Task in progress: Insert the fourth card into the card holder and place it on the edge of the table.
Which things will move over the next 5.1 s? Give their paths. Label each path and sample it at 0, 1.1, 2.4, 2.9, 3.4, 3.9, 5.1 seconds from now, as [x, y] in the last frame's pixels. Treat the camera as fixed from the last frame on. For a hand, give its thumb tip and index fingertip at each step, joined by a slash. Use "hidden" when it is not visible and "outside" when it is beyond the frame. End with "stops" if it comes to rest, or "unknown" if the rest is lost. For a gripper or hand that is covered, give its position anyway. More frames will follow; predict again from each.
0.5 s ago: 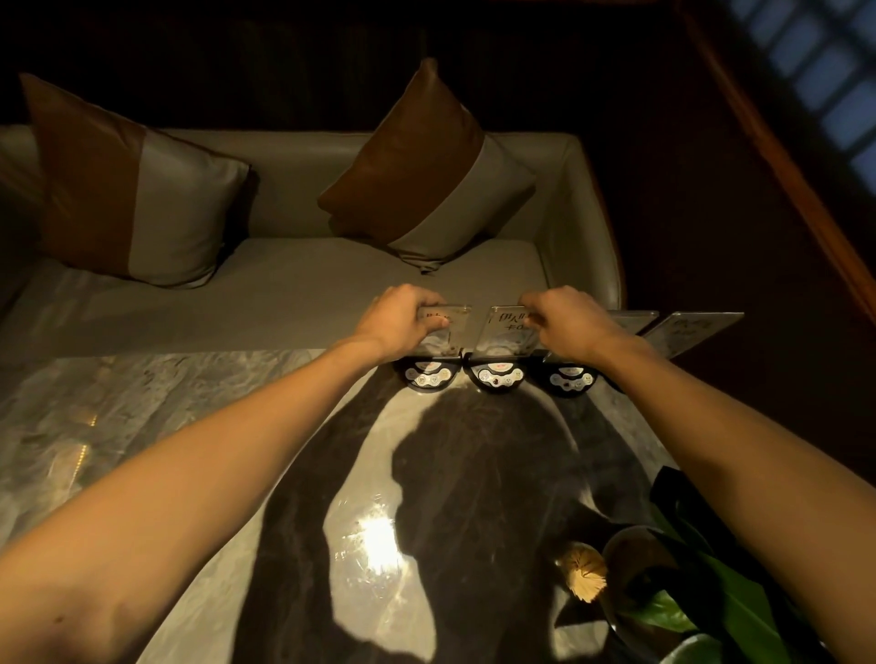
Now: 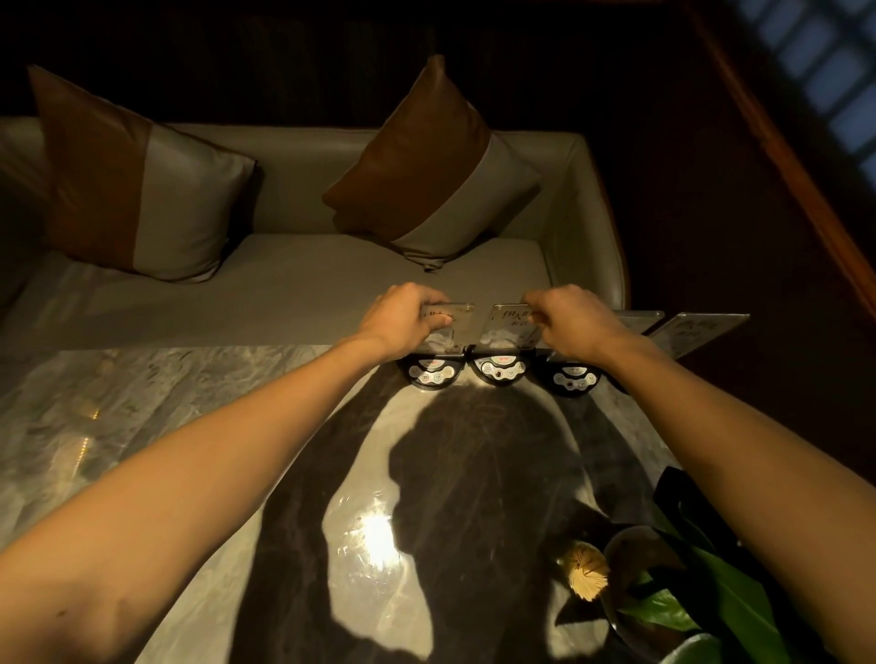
clear card holder with black base: [437, 345] [440, 340] [449, 324] stops
clear card holder with black base: [506, 342] [508, 339] [530, 353] stops
clear card holder with black base: [580, 364] [580, 364] [602, 349] stops
left hand: [450, 317]/[454, 311] [450, 320]/[455, 302] [610, 321]/[614, 314] [615, 310]/[621, 304] [608, 316]/[615, 305] [612, 316]/[618, 308] [605, 313]/[618, 304]
right hand: [539, 322]/[525, 317] [533, 320]/[525, 311] [717, 331]/[699, 320] [715, 325]/[699, 316] [714, 323]/[697, 316] [713, 324]/[697, 312] [705, 322]/[686, 311]

